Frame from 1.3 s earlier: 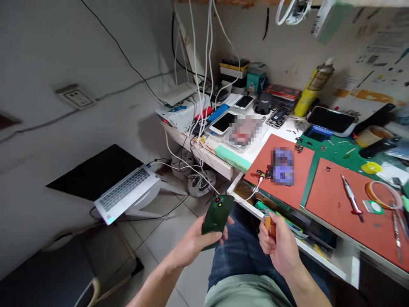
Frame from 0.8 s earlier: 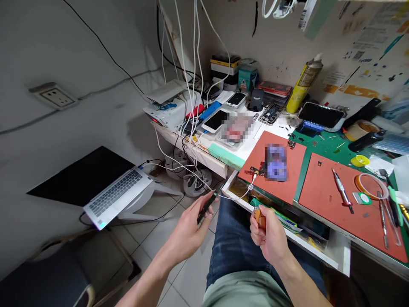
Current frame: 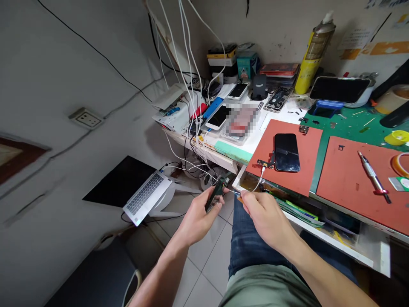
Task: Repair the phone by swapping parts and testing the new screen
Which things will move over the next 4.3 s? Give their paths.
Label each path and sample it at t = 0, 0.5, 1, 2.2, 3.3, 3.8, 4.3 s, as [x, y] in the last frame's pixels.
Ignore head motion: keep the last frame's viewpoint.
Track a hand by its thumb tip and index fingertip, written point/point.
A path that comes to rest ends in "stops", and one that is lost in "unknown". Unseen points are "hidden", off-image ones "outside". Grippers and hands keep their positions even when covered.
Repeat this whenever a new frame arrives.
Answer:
orange-handled tool: [240, 197] [239, 195] [240, 194] [275, 206] [242, 202] [239, 200] [238, 198]
left hand: [223, 202]/[225, 200] [222, 202]/[226, 199] [223, 201]/[229, 188] [224, 212]/[233, 198] [226, 203]/[230, 195] [228, 203]/[230, 201] [227, 204]/[229, 202]
right hand: [244, 193]/[256, 211] [243, 190]/[253, 210] [245, 190]/[255, 210] [271, 188]/[272, 217] [247, 197]/[258, 218] [243, 194]/[256, 214] [242, 190]/[255, 212]

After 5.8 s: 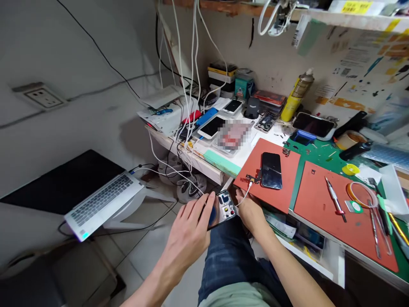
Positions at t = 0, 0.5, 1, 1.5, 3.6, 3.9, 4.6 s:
green phone back housing: [217, 211] [227, 213] [229, 213] [244, 219] [263, 238] [266, 240] [270, 248]
metal tweezers: [382, 230] [382, 230] [382, 230] [382, 230] hidden hidden [344, 258]
left hand: [198, 220]/[215, 193] [210, 219]/[225, 194] [210, 221]/[227, 194] [247, 233]/[243, 199] [252, 219]/[281, 237] [255, 219]/[285, 246] [263, 223]/[288, 252]

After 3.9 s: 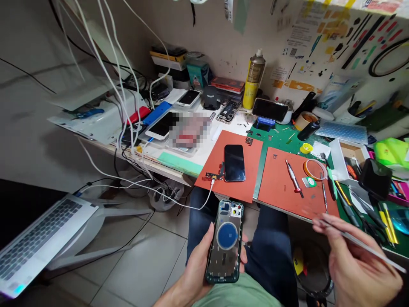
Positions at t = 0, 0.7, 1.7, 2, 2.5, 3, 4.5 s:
green phone back housing: [226, 241] [229, 250] [230, 249] [231, 249] [232, 250] [233, 250] [246, 220]
metal tweezers: hidden [289, 244] [283, 225] [282, 223] [281, 222] [282, 223] [361, 153]
left hand: [215, 222]/[246, 241] [221, 225]/[249, 247] [220, 228]/[241, 223] [222, 228]/[234, 213] [223, 231]/[232, 211] [224, 235]/[229, 211] [236, 205]/[262, 224]

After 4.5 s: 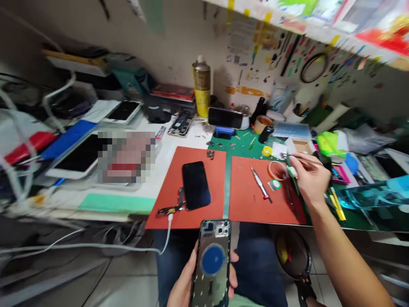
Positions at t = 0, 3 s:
green phone back housing: [213, 264] [223, 277]
metal tweezers: [305, 159] [293, 202]
left hand: [198, 249]/[232, 260] [228, 259]/[234, 245]
right hand: [290, 161]/[291, 158] [238, 294]/[221, 296]

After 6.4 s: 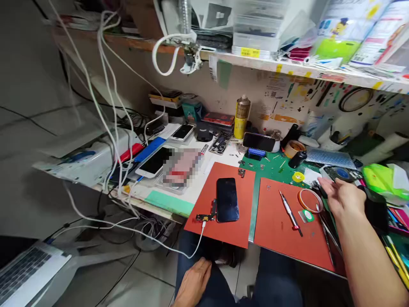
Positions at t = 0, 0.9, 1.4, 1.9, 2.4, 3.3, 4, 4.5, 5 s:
left hand: [210, 265]/[215, 265] [172, 234]/[185, 223] [215, 172]/[220, 169] [189, 200]/[192, 197] [198, 221]/[199, 221] [209, 216]/[207, 226] [208, 215]/[204, 229] stops
right hand: [341, 171]/[335, 173] [217, 221]/[235, 197] [219, 218]/[236, 196] [229, 226]/[238, 206] [205, 247]/[205, 254] [224, 218]/[224, 209] [241, 225]/[233, 219] [217, 193]/[237, 180] [220, 188]/[236, 173]

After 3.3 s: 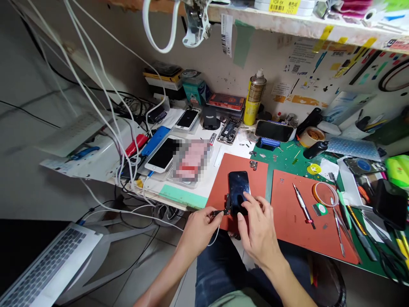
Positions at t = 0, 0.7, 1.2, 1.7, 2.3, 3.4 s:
right hand: [241, 217]/[240, 207] [257, 221]/[250, 216] [230, 188]/[250, 175] [232, 183]/[248, 167] [231, 183]/[250, 168] [257, 227]/[246, 224]

